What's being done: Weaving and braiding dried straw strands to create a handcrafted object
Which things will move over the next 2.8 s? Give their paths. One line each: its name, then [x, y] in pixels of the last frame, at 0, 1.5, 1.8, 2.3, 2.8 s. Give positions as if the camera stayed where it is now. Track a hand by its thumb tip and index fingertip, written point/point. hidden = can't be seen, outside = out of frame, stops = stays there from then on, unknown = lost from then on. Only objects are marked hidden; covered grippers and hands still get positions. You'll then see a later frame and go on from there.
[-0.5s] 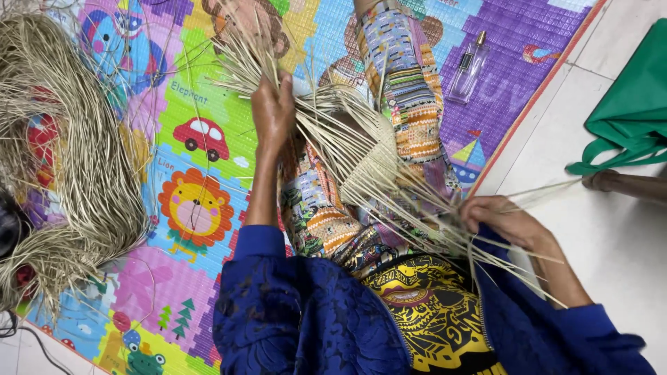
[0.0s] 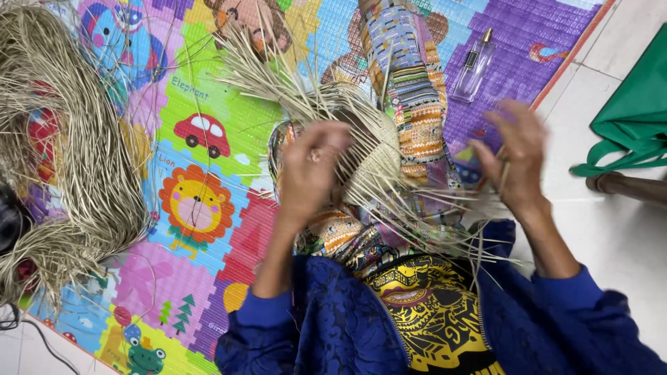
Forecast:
partly woven straw piece: [375, 159] [370, 172] stops
left hand: [337, 134]/[344, 129] [422, 210]/[417, 176] [423, 209]/[416, 177] [419, 209]/[413, 180] [424, 208]/[419, 181]
right hand: [466, 143]/[484, 118] [385, 139]/[395, 141] [394, 140]/[394, 137] [387, 136]/[392, 139] [380, 127]/[368, 121]

